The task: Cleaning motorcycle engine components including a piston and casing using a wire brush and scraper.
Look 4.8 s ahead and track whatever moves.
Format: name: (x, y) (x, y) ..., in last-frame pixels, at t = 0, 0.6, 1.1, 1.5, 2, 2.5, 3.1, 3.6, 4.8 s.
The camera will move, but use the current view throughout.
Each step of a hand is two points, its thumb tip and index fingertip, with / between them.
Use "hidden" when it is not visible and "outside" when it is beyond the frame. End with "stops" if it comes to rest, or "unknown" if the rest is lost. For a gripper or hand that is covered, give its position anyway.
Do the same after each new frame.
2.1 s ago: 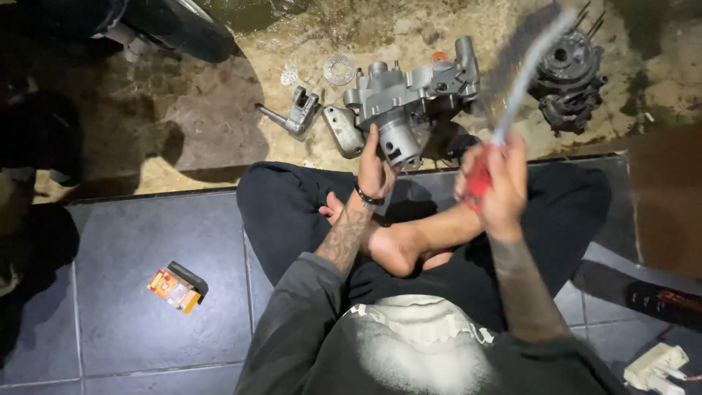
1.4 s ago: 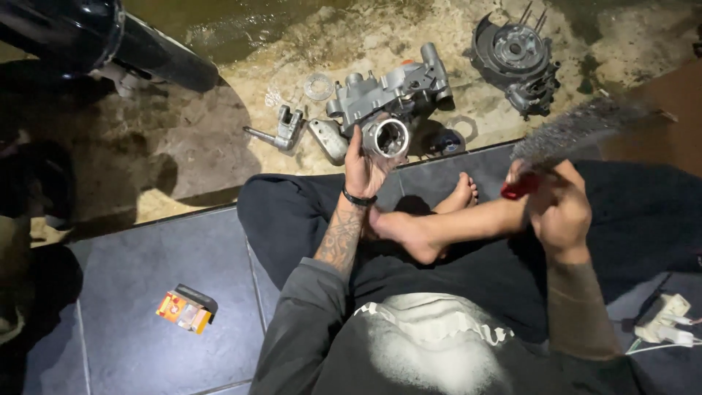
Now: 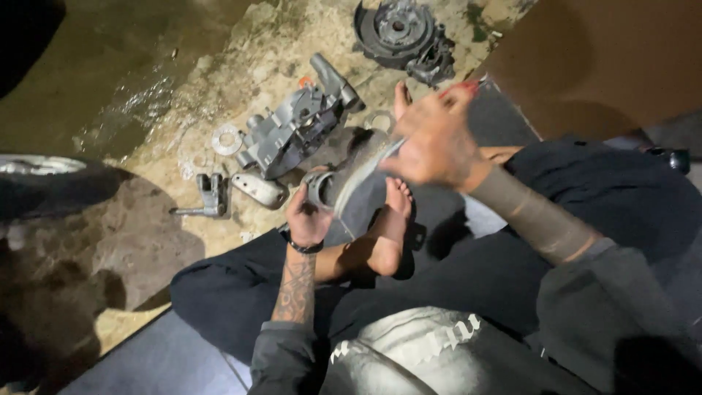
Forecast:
silver metal piston: (321, 191) (297, 134) (280, 131) (274, 136) (286, 141) (282, 144) (282, 143) (281, 139) (274, 138)
red-handled wire brush: (393, 148) (366, 30) (322, 70) (333, 103) (329, 58) (344, 67) (343, 85) (361, 58) (370, 57)
left hand: (302, 183)/(318, 169) (268, 128)/(295, 111) (260, 132)/(271, 109) (262, 141)/(269, 114) (259, 143)/(273, 122) (256, 148)/(268, 125) (259, 147)/(270, 123) (252, 144)/(266, 120) (247, 143)/(260, 119)
right hand: (369, 163)/(397, 131) (353, 50)/(373, 2) (314, 102)/(325, 57) (328, 132)/(335, 91) (322, 71)/(341, 43) (335, 86)/(358, 63) (334, 115)/(344, 87) (354, 69)/(375, 46) (363, 69)/(391, 48)

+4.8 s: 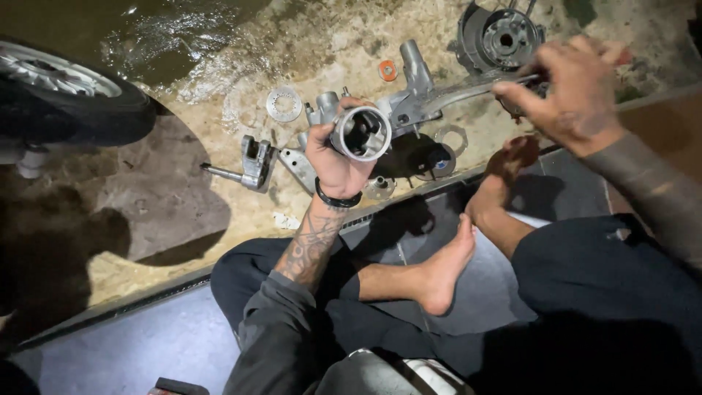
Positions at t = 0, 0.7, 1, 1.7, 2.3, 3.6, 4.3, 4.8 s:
silver metal piston: (361, 133) (376, 140) (360, 122) (384, 141) (378, 142) (361, 150) (366, 155) (374, 151)
red-handled wire brush: (505, 81) (463, 130) (495, 103) (506, 79) (457, 133) (437, 158) (497, 71) (480, 94)
left hand: (328, 125)/(355, 105) (347, 131)/(374, 112) (329, 111)/(352, 95) (357, 123)/(383, 117) (354, 128)/(381, 117) (329, 133)/(355, 120) (335, 132)/(365, 125) (344, 128)/(375, 123)
right hand: (492, 92)/(533, 80) (455, 147)/(474, 127) (498, 110)/(517, 101) (487, 86)/(521, 74) (452, 140)/(460, 133) (424, 186)/(436, 157) (486, 75)/(518, 67) (458, 109)/(494, 84)

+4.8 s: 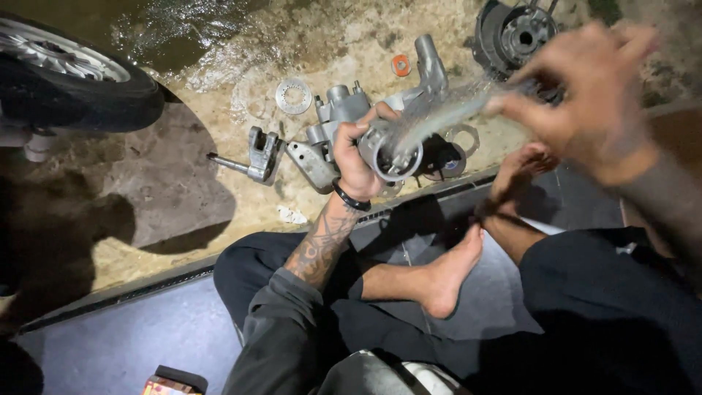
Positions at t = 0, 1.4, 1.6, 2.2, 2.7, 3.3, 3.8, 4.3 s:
silver metal piston: (391, 150) (382, 150) (378, 148) (382, 149) (390, 152) (390, 150) (388, 150) (383, 137)
red-handled wire brush: (505, 97) (462, 165) (532, 91) (474, 156) (455, 170) (518, 76) (538, 69) (534, 80)
left hand: (361, 126)/(393, 122) (350, 129)/(382, 120) (345, 127)/(377, 118) (352, 126)/(385, 120) (361, 128)/(393, 123) (362, 126)/(393, 122) (361, 126)/(392, 122) (349, 117)/(380, 109)
right hand: (481, 111)/(520, 86) (448, 188)/(471, 153) (514, 102)/(554, 81) (473, 160)/(499, 136) (440, 188)/(469, 157) (504, 84)/(558, 71) (533, 72)/(570, 52) (563, 83)/(580, 88)

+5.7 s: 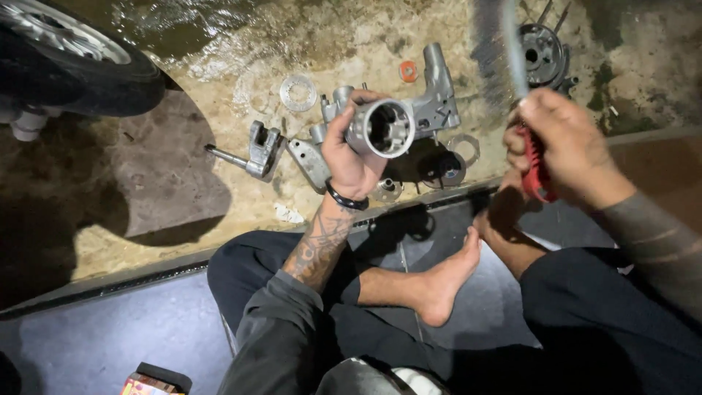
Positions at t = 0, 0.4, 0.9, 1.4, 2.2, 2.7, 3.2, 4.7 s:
silver metal piston: (381, 128) (311, 89) (341, 92) (334, 113) (337, 146) (337, 130) (321, 116) (406, 94)
red-handled wire brush: (519, 88) (566, 127) (632, 176) (680, 211) (604, 231) (596, 119) stops
dark abrasive disc with blue label: (449, 170) (449, 170) (449, 170) (449, 170) (449, 170) (449, 170) (449, 170) (444, 99)
left hand: (350, 110)/(369, 97) (273, 106)/(289, 70) (306, 81)/(332, 73) (299, 100)/(323, 98) (317, 128)/(328, 122) (322, 112)/(335, 110) (302, 97)/(323, 95) (383, 75)/(401, 68)
right hand: (523, 110)/(519, 124) (576, 135)/(561, 133) unknown

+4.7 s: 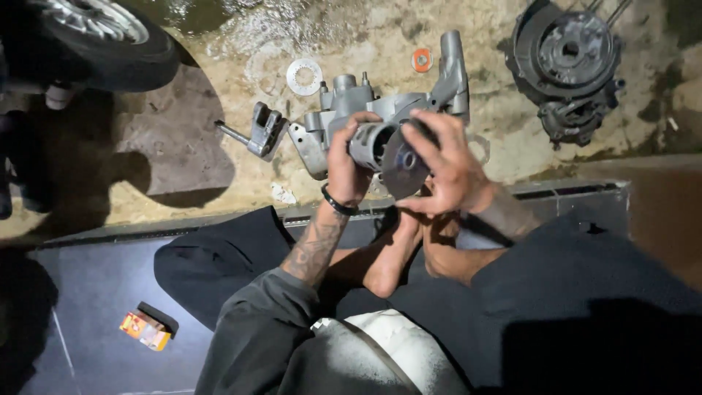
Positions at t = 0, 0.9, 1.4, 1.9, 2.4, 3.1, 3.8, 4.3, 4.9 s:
silver metal piston: (373, 146) (358, 180) (348, 176) (336, 154) (351, 159) (353, 160) (403, 122) (370, 104) (361, 104)
red-handled wire brush: (521, 236) (521, 236) (521, 236) (521, 236) (521, 236) (619, 219) (630, 67) (452, 52) (455, 5)
dark abrasive disc with blue label: (407, 159) (482, 149) (479, 140) stops
left hand: (349, 127)/(373, 118) (340, 160)/(358, 157) (325, 157)/(344, 153) (317, 138)/(336, 136) (333, 139)/(347, 145) (327, 148)/(341, 140) (362, 144)/(389, 85) (334, 115)/(360, 67) (327, 83)/(355, 70)
right hand: (393, 210)/(401, 126) (464, 154)/(489, 149) (541, 166)/(572, 138) (452, 179)/(457, 173) (456, 179)/(459, 176) (432, 183)/(437, 201) outside/(691, 60) (513, 18)/(502, 20) outside

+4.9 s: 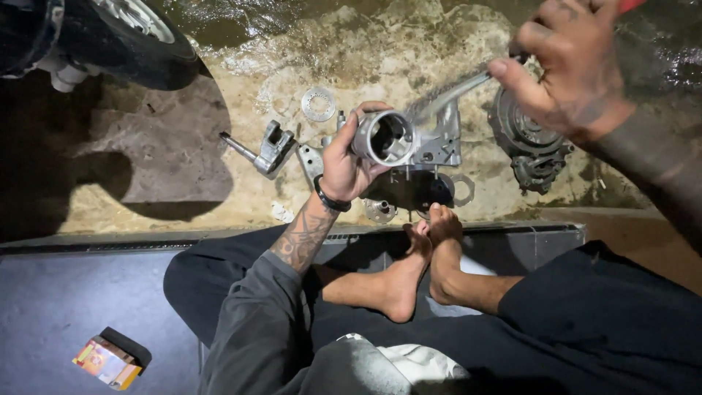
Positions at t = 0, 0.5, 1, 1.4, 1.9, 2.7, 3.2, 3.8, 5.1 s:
silver metal piston: (384, 138) (384, 147) (390, 155) (388, 155) (387, 159) (390, 159) (398, 164) (400, 165) (371, 110)
red-handled wire brush: (499, 69) (472, 101) (436, 156) (435, 152) (425, 157) (480, 96) (449, 124) (439, 135) (439, 104)
left hand: (355, 115)/(383, 109) (364, 116)/(395, 123) (374, 123)/(399, 132) (378, 125)/(399, 133) (375, 130)/(396, 134) (379, 129)/(403, 136) (387, 135)/(410, 141) (391, 138)/(412, 141) (339, 108)/(374, 95)
right hand: (491, 64)/(527, 62) (462, 101)/(482, 86) (413, 178)/(438, 139) (421, 181)/(438, 139) (407, 188)/(425, 137) (457, 116)/(476, 80) (429, 144)/(458, 114) (422, 162)/(445, 123) (454, 131)/(447, 138)

